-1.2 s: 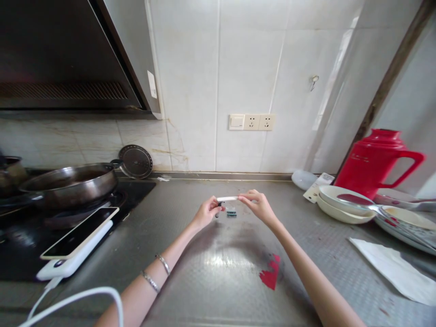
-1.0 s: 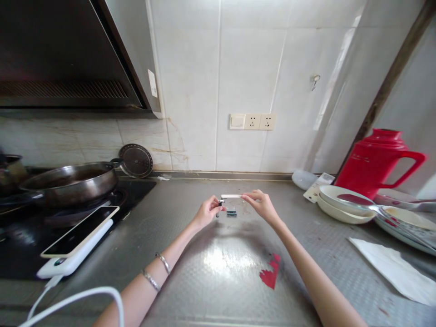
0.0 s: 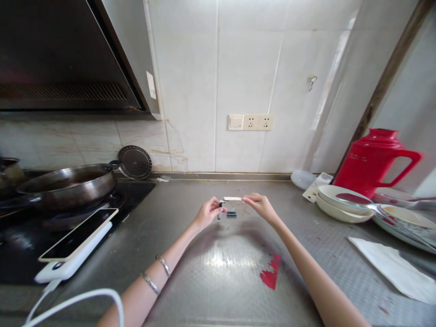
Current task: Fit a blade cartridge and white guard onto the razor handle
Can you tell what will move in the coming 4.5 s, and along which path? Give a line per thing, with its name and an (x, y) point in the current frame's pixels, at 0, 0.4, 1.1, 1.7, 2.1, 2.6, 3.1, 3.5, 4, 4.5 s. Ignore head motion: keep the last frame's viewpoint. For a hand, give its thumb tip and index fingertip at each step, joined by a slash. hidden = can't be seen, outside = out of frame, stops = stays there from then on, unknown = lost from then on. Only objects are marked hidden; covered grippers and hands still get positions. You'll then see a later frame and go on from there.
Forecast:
white toothbrush: (242, 199) (242, 199) (241, 199) (240, 198) (240, 199) (239, 199) (239, 200) (242, 200) (240, 193) (230, 204)
left hand: (225, 208)/(218, 208) (224, 208)/(217, 207) (224, 208)/(218, 208) (224, 209)/(218, 208) (225, 209)/(219, 208) (225, 210)/(219, 208) (225, 210)/(219, 209) (226, 209)/(220, 208) (220, 203)/(218, 203) (217, 201)/(220, 202)
right hand: (244, 199)/(240, 201) (243, 199)/(241, 203) (242, 200)/(239, 202) (242, 199)/(239, 200) (241, 200)/(238, 203) (242, 200)/(239, 201) (243, 200)/(239, 200) (245, 201)/(242, 204) (240, 199)/(236, 197) (230, 209)/(230, 200)

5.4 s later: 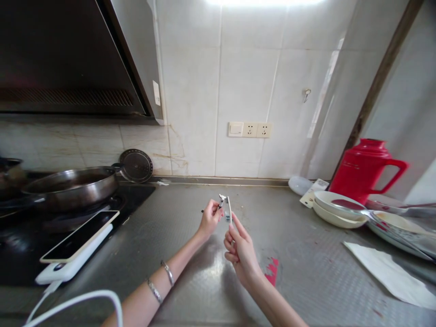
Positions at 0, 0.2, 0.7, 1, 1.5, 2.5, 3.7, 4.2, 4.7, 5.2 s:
white toothbrush: (231, 221) (233, 218) (233, 216) (232, 220) (240, 211) (244, 204) (242, 207) (246, 200) (240, 201) (241, 203)
left hand: (224, 208)/(220, 210) (224, 208)/(220, 209) (226, 209)/(220, 210) (226, 209)/(220, 209) (222, 206)/(221, 206) (221, 206)/(223, 212) (224, 208)/(224, 216) (219, 205)/(221, 211) (214, 205)/(218, 210) (215, 202)/(217, 220)
right hand: (230, 222)/(232, 212) (231, 220)/(234, 210) (230, 220)/(234, 210) (231, 224)/(234, 213) (239, 215)/(241, 204) (245, 199)/(247, 213) (245, 201)/(246, 216) (248, 199)/(249, 214) (242, 201)/(246, 215) (243, 199)/(248, 215)

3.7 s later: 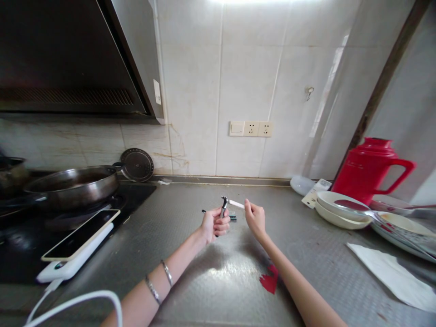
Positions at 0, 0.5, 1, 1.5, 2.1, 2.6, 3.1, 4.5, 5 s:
white toothbrush: (243, 207) (247, 200) (241, 201) (242, 202) (233, 215) (237, 215) (243, 202) (240, 208) (236, 209)
left hand: (225, 208)/(224, 216) (219, 204)/(222, 210) (215, 204)/(219, 210) (215, 201)/(217, 219) (213, 205)/(215, 222) (213, 204)/(214, 221) (215, 205)/(222, 217) (220, 213)/(224, 220) (219, 214)/(223, 221)
right hand: (246, 201)/(248, 216) (249, 199)/(250, 214) (243, 201)/(247, 215) (244, 198)/(249, 215) (236, 206)/(245, 221) (239, 205)/(248, 222) (245, 201)/(252, 215) (240, 207)/(242, 211) (238, 207)/(239, 212)

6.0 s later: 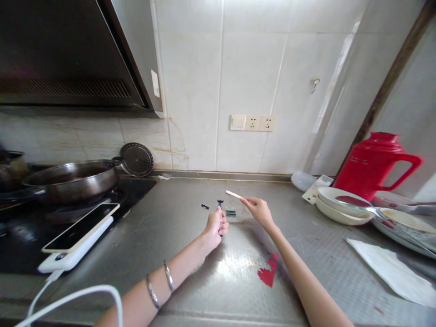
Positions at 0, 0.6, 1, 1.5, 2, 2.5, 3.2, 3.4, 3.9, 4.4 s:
black and silver razor handle: (221, 213) (213, 197) (213, 197) (211, 197) (211, 198) (212, 199) (213, 205) (216, 205) (222, 206) (222, 206)
white toothbrush: (243, 199) (234, 213) (225, 227) stops
green and black blade cartridge: (231, 211) (231, 211) (231, 211) (231, 211) (231, 210) (230, 210) (228, 200) (227, 197) (222, 192) (222, 192)
left hand: (219, 207)/(224, 215) (214, 192)/(217, 204) (213, 192)/(216, 204) (212, 193)/(214, 203) (213, 194)/(214, 205) (213, 195)/(214, 205) (215, 198)/(218, 201) (221, 203)/(221, 203) (228, 210)/(225, 208) (229, 210)/(224, 208)
right hand: (242, 199)/(242, 201) (232, 210)/(234, 220) (225, 220)/(227, 224) (234, 204)/(233, 207) (232, 211)/(231, 212) (233, 209)/(232, 212) (233, 200)/(229, 200) (232, 198)/(229, 196) (228, 194)/(226, 193) (228, 194)/(226, 194)

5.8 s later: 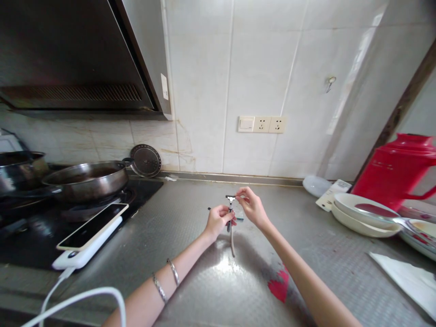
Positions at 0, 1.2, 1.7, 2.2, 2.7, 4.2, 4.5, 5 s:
black and silver razor handle: (230, 213) (221, 205) (226, 211) (225, 220) (226, 226) stops
green and black blade cartridge: (230, 196) (218, 186) (224, 197) (224, 209) stops
green and black blade cartridge: (209, 208) (209, 208) (209, 208) (209, 208) (209, 208) (230, 210) (232, 205) (228, 208)
left hand: (237, 213)/(233, 213) (221, 199)/(225, 198) (214, 201)/(217, 201) (211, 201)/(215, 200) (211, 206)/(213, 203) (228, 207)/(230, 209) (229, 210)/(231, 209) (225, 209)/(224, 206)
right hand: (238, 197)/(237, 195) (226, 208)/(226, 215) (227, 215)/(231, 225) (227, 223)/(229, 227) (230, 214)/(233, 223) (230, 211)/(226, 202) (231, 206)/(229, 202) (233, 208)/(230, 207)

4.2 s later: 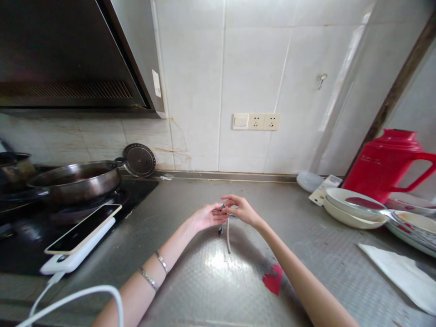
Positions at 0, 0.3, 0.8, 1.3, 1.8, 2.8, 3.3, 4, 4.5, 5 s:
black and silver razor handle: (221, 226) (221, 226) (221, 226) (221, 226) (220, 222) (223, 207) (245, 206) (292, 223) (294, 223) (297, 223)
white toothbrush: (228, 232) (228, 232) (228, 232) (228, 232) (228, 232) (228, 232) (226, 231) (228, 230) (239, 219) (260, 225)
green and black blade cartridge: (219, 207) (219, 207) (219, 207) (219, 207) (219, 207) (221, 195) (239, 190) (283, 209) (284, 209) (286, 209)
green and black blade cartridge: (223, 207) (226, 203) (223, 206) (234, 211) stops
left hand: (223, 205)/(225, 207) (224, 207)/(226, 206) (220, 207)/(219, 204) (218, 210)/(217, 209) (223, 219)/(217, 222) (226, 214)/(221, 215) (228, 218)/(223, 223) (228, 228)/(225, 231) (237, 220)/(235, 223) (261, 234)/(254, 231)
right hand: (224, 209)/(220, 200) (225, 204)/(224, 200) (227, 206)/(225, 205) (238, 211)/(238, 211) (237, 213)/(237, 211) (225, 205)/(224, 204) (243, 201)/(240, 204) (290, 217)/(288, 220) (274, 208)/(272, 209) (256, 214)/(254, 218)

